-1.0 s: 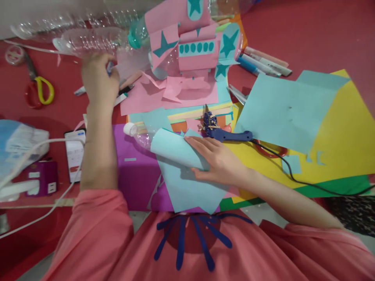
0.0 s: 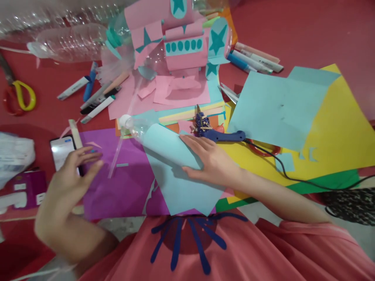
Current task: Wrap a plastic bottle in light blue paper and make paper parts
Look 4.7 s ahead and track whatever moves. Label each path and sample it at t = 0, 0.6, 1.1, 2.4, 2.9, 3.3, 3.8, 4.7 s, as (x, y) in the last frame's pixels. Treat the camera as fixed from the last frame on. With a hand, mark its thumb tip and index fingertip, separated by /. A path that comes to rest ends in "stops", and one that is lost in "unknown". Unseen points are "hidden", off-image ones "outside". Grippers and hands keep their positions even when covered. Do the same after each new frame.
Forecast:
plastic bottle wrapped in light blue paper: (161, 142) (160, 115) (125, 88) (115, 103) stops
dark blue hot glue gun: (210, 132) (210, 132) (210, 132) (227, 96) (224, 96) (223, 98) (222, 100) (214, 105)
long translucent glue stick: (121, 140) (118, 137) (124, 94) (167, 123) (160, 123) (161, 121) (161, 121) (159, 125)
left hand: (103, 160)/(98, 148) (117, 122)/(117, 124) (138, 113)/(129, 107) (151, 132)/(160, 122) (151, 129)/(162, 119) (151, 130)/(163, 119) (152, 131)/(164, 118) (151, 132)/(163, 121)
right hand: (182, 167)/(177, 139) (182, 139)/(177, 110) (136, 121)/(135, 95) (215, 113)/(233, 106) (209, 111)/(220, 99) (214, 119)/(223, 112) (214, 120)/(221, 113) (205, 126)/(215, 117)

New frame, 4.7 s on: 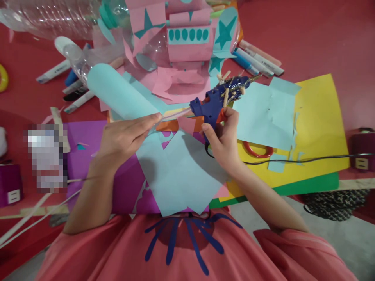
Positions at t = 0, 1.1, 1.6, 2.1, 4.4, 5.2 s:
plastic bottle wrapped in light blue paper: (107, 84) (104, 106) (124, 99) (146, 91) (151, 90) (139, 91)
dark blue hot glue gun: (216, 103) (233, 115) (225, 127) stops
long translucent glue stick: (155, 120) (175, 167) (198, 186) (192, 190) stops
left hand: (146, 127)/(161, 116) (118, 117)/(108, 101) unknown
right hand: (204, 125)/(215, 116) (220, 134)/(237, 124) (229, 138)/(224, 125) (181, 136)/(179, 108) (150, 141)/(162, 119) (149, 144)/(159, 122)

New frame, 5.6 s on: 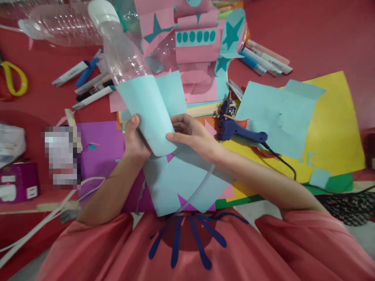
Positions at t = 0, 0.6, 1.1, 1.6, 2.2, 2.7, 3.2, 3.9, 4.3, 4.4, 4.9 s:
plastic bottle wrapped in light blue paper: (139, 91) (142, 94) (151, 100) (157, 104) (163, 106) (164, 106) (172, 112) (171, 110) (168, 108) (167, 107) (157, 100)
dark blue hot glue gun: (232, 127) (232, 127) (232, 127) (236, 124) (281, 115) (242, 107) (232, 116) (233, 117) (231, 120) (231, 121) (225, 129)
long translucent glue stick: (198, 189) (198, 189) (199, 187) (203, 184) (360, 183) (321, 95) (311, 115) (311, 120) (310, 120) (308, 121) (301, 122)
left hand: (134, 112)/(146, 110) (136, 112)/(151, 110) (149, 112)/(155, 113) (156, 117)/(162, 120) (159, 118)/(164, 121) (164, 118)/(168, 121) (172, 125)/(174, 123) (171, 125)/(173, 123) (167, 122)/(171, 124) (165, 121)/(169, 125) (155, 113)/(162, 118)
right hand: (161, 136)/(168, 124) (161, 142)/(159, 119) (232, 138)/(229, 124) (244, 138)/(245, 124) (261, 130)/(247, 120) (238, 121)/(231, 122) (220, 126)/(223, 133) (220, 128)/(226, 136) (218, 132)/(225, 140) (217, 133)/(225, 141) (214, 141)/(220, 146)

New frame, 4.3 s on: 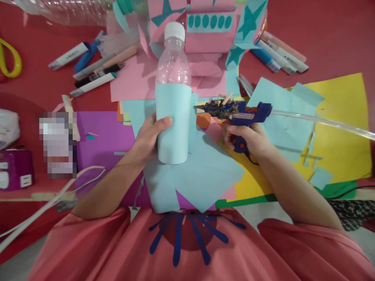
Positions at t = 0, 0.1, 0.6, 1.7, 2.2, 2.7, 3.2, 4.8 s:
plastic bottle wrapped in light blue paper: (173, 100) (172, 99) (162, 91) (144, 83) (158, 88) (163, 91) (175, 99) (174, 99)
dark blue hot glue gun: (240, 117) (240, 118) (233, 126) (226, 136) (231, 133) (235, 131) (242, 123) (318, 117)
long translucent glue stick: (328, 122) (326, 122) (317, 124) (312, 126) (316, 122) (319, 126) (328, 128) (330, 183)
left hand: (172, 115)/(175, 118) (170, 114)/(173, 118) (159, 104)/(166, 110) (142, 92)/(152, 93) (157, 103)/(162, 106) (160, 104)/(166, 112) (171, 116)/(176, 120) (170, 113)/(174, 115)
right hand: (224, 129)/(231, 139) (223, 131)/(231, 140) (220, 139)/(225, 144) (215, 151)/(230, 157) (220, 149)/(226, 153) (220, 145)/(227, 149) (225, 137)/(232, 144) (315, 113)/(317, 109)

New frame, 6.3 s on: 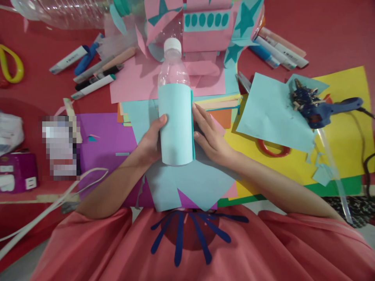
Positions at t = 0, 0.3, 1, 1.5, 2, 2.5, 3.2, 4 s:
plastic bottle wrapped in light blue paper: (175, 105) (179, 108) (166, 102) (153, 95) (151, 95) (174, 105) (158, 93) (151, 94)
left hand: (169, 111)/(184, 113) (174, 114)/(186, 119) (157, 99)/(181, 111) (138, 97)/(168, 98) (135, 93)/(166, 96) (164, 109)/(184, 115) (148, 101)/(169, 104) (159, 107)/(169, 103)
right hand: (194, 135)/(185, 106) (196, 131)/(189, 101) (193, 140)/(174, 120) (188, 152)/(168, 136) (190, 161)/(169, 144) (202, 140)/(209, 93) (192, 159)/(198, 113) (182, 164)/(177, 118)

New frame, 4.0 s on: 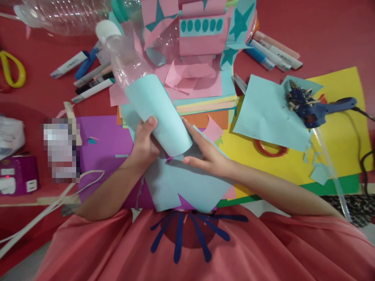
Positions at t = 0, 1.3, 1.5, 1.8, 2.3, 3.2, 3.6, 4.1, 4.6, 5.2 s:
plastic bottle wrapped in light blue paper: (148, 98) (183, 101) (182, 88) (205, 84) stops
long light blue paper strip: (155, 165) (155, 165) (155, 165) (155, 165) (162, 157) (166, 137) (188, 146) (195, 147) (177, 133) (178, 142)
left hand: (157, 110)/(167, 105) (156, 112)/(138, 91) (147, 105)/(137, 92) (158, 116)/(143, 102) (170, 127)/(171, 120) (154, 111)/(140, 109) (168, 118)/(163, 110) (177, 109)/(172, 108) (165, 85)/(152, 86) (171, 93)/(161, 99)
right hand: (180, 165)/(175, 119) (193, 133)/(187, 133) (201, 123)/(193, 113) (205, 121)/(198, 97) (194, 134)/(178, 125) (190, 147)/(176, 143) (201, 128)/(189, 116) (204, 122)/(193, 105) (197, 141)/(175, 143) (188, 153)/(188, 158)

